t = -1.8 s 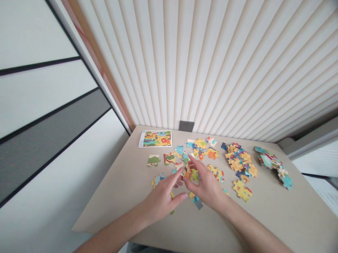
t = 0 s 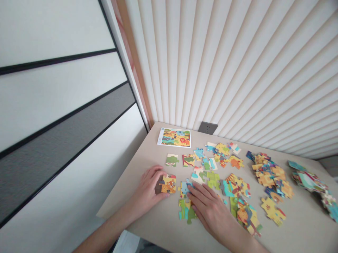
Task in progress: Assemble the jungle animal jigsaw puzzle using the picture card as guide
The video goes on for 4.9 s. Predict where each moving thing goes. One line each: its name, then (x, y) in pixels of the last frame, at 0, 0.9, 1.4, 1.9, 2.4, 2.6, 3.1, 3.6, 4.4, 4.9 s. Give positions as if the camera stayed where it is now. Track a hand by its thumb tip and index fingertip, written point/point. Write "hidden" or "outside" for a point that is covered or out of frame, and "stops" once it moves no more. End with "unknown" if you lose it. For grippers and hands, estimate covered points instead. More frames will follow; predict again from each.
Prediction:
left hand: (167, 192)/(167, 177) (164, 163)/(173, 156) (165, 163)/(173, 155) (165, 163)/(172, 155) (155, 163)/(161, 157) (161, 167)/(166, 160) stops
right hand: (196, 204)/(185, 195) (170, 217)/(170, 193) (163, 216)/(166, 190) (170, 205)/(171, 183) (222, 215)/(216, 205) (226, 217)/(220, 208) (214, 187)/(206, 183) (198, 163)/(193, 159) (192, 166)/(190, 150) (191, 170)/(191, 150)

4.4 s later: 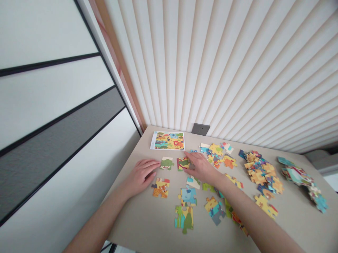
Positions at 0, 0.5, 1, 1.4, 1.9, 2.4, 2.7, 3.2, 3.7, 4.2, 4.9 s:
brown and yellow puzzle piece: (243, 219) (243, 219) (243, 219) (243, 219) (243, 219) (243, 219) (243, 219) (238, 220) (258, 225) (214, 217) (214, 219)
puzzle piece with red arc: hidden hidden hidden hidden hidden hidden hidden hidden (236, 211) (236, 211) (221, 218)
left hand: (155, 173)/(162, 165) (155, 172)/(161, 164) (155, 172)/(161, 164) (156, 175)/(163, 165) (158, 178)/(164, 165) (155, 175)/(161, 164) (162, 179)/(169, 172) (212, 235)/(218, 228) (195, 215)/(201, 209) (201, 219)/(207, 211) (205, 232)/(212, 226)
right hand: (186, 169)/(183, 153) (185, 173)/(184, 154) (187, 176)/(186, 155) (189, 175)/(189, 155) (189, 167)/(189, 150) (225, 178)/(220, 170) (261, 243)/(255, 229) (236, 227)/(236, 209) (252, 231)/(259, 214) (214, 229)/(215, 209) (224, 231)/(222, 211)

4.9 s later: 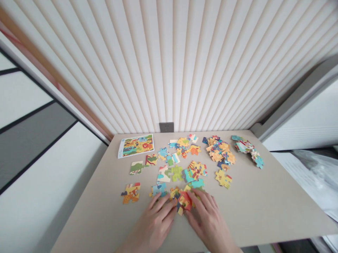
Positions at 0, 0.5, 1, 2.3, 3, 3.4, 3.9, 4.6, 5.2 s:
puzzle piece with red arc: (186, 200) (179, 203) stops
green and turquoise puzzle piece: (194, 181) (196, 189) (194, 184) (199, 207) stops
large green treetop puzzle piece: hidden hidden hidden (193, 188) (200, 183) (201, 185) (183, 177) (166, 174) (171, 170)
left hand: (174, 217)/(180, 209) (170, 210)/(174, 207) (145, 198)/(152, 189) (110, 200)/(111, 189) (110, 200)/(111, 189) (110, 199)/(111, 188) (111, 199)/(113, 189) (125, 202)/(129, 188) (125, 202)/(129, 188)
right hand: (191, 210)/(187, 194) (198, 198)/(201, 179) (198, 193)/(197, 176) (191, 192)/(194, 177) (205, 174)/(203, 172) (204, 176)/(203, 173) (190, 175)/(189, 167) (172, 169)/(173, 162) (177, 163)/(178, 160)

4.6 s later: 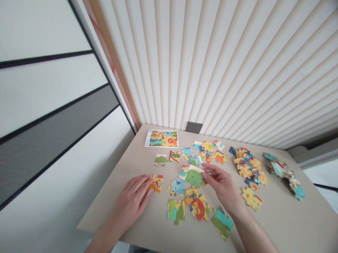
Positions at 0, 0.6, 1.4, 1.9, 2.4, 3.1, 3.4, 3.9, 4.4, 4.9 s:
large green treetop puzzle piece: (194, 176) (198, 173) (175, 169) (170, 174) (163, 172) (190, 171) stops
jungle animal picture card: (162, 138) (162, 138) (162, 138) (162, 138) (162, 138) (162, 138) (163, 139) (163, 139) (169, 134) (173, 134)
left hand: (149, 191)/(154, 178) (147, 191)/(152, 178) (159, 174)/(163, 162) (161, 176)/(164, 172) (154, 173)/(157, 171) (145, 139)/(144, 138) (155, 141)/(147, 138) (155, 143)/(149, 140) (150, 137)/(152, 139) (152, 138)/(153, 140)
right hand: (203, 173)/(201, 166) (206, 168)/(204, 164) (181, 162)/(181, 159) (175, 168)/(175, 165) (176, 169)/(171, 167) (198, 166)/(198, 171) (196, 162)/(197, 166) (174, 140)/(176, 140) (183, 139)/(187, 141) (189, 140)/(192, 141)

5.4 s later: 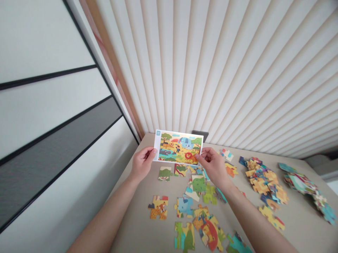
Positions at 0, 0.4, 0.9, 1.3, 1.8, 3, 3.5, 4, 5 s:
puzzle piece with red branches and leaves: (181, 170) (181, 170) (181, 170) (181, 170) (181, 170) (180, 169) (178, 168) (175, 175) (174, 181)
large green treetop puzzle piece: (199, 184) (199, 184) (199, 184) (199, 186) (201, 174) hidden hidden (197, 167) (197, 167)
jungle animal picture card: (178, 148) (171, 144) (166, 143) (163, 142) (164, 143) (163, 143) (163, 147) stops
left hand: (155, 151)/(156, 152) (151, 148)/(152, 148) (148, 146)/(149, 146) (147, 145)/(148, 145) (148, 146)/(149, 146) (147, 145)/(148, 146) (147, 148)/(148, 146) (166, 159)/(167, 161) (168, 178)/(170, 176)
right hand: (196, 154)/(199, 153) (214, 163)/(213, 163) (208, 191)/(203, 179) (203, 194)/(196, 178) (203, 181)/(198, 166) (181, 174)/(178, 159) (182, 175)/(179, 156) (183, 180)/(174, 160) (179, 182)/(175, 170)

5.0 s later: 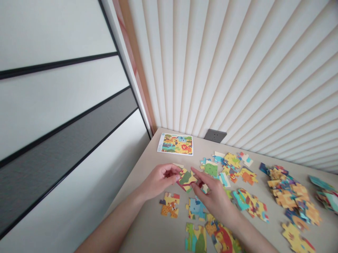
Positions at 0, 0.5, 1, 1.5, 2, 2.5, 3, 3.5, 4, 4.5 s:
puzzle piece with red branches and leaves: (187, 180) (189, 181) (190, 181) (201, 180) (200, 182) (197, 182) stops
left hand: (182, 177)/(184, 175) (184, 193)/(188, 169) (188, 195)/(187, 175) (177, 177)/(180, 168) (170, 175)/(173, 165) (169, 175)/(173, 163) (171, 174)/(176, 164) (210, 176)/(213, 167) (211, 173)/(216, 162) (212, 171)/(215, 162)
right hand: (193, 183)/(189, 169) (197, 178)/(192, 170) (199, 178)/(195, 169) (209, 177)/(205, 174) (209, 180)/(204, 175) (249, 167)/(244, 163) (239, 161)/(236, 154) (229, 167)/(227, 152) (237, 169)/(232, 153) (238, 165)/(234, 155)

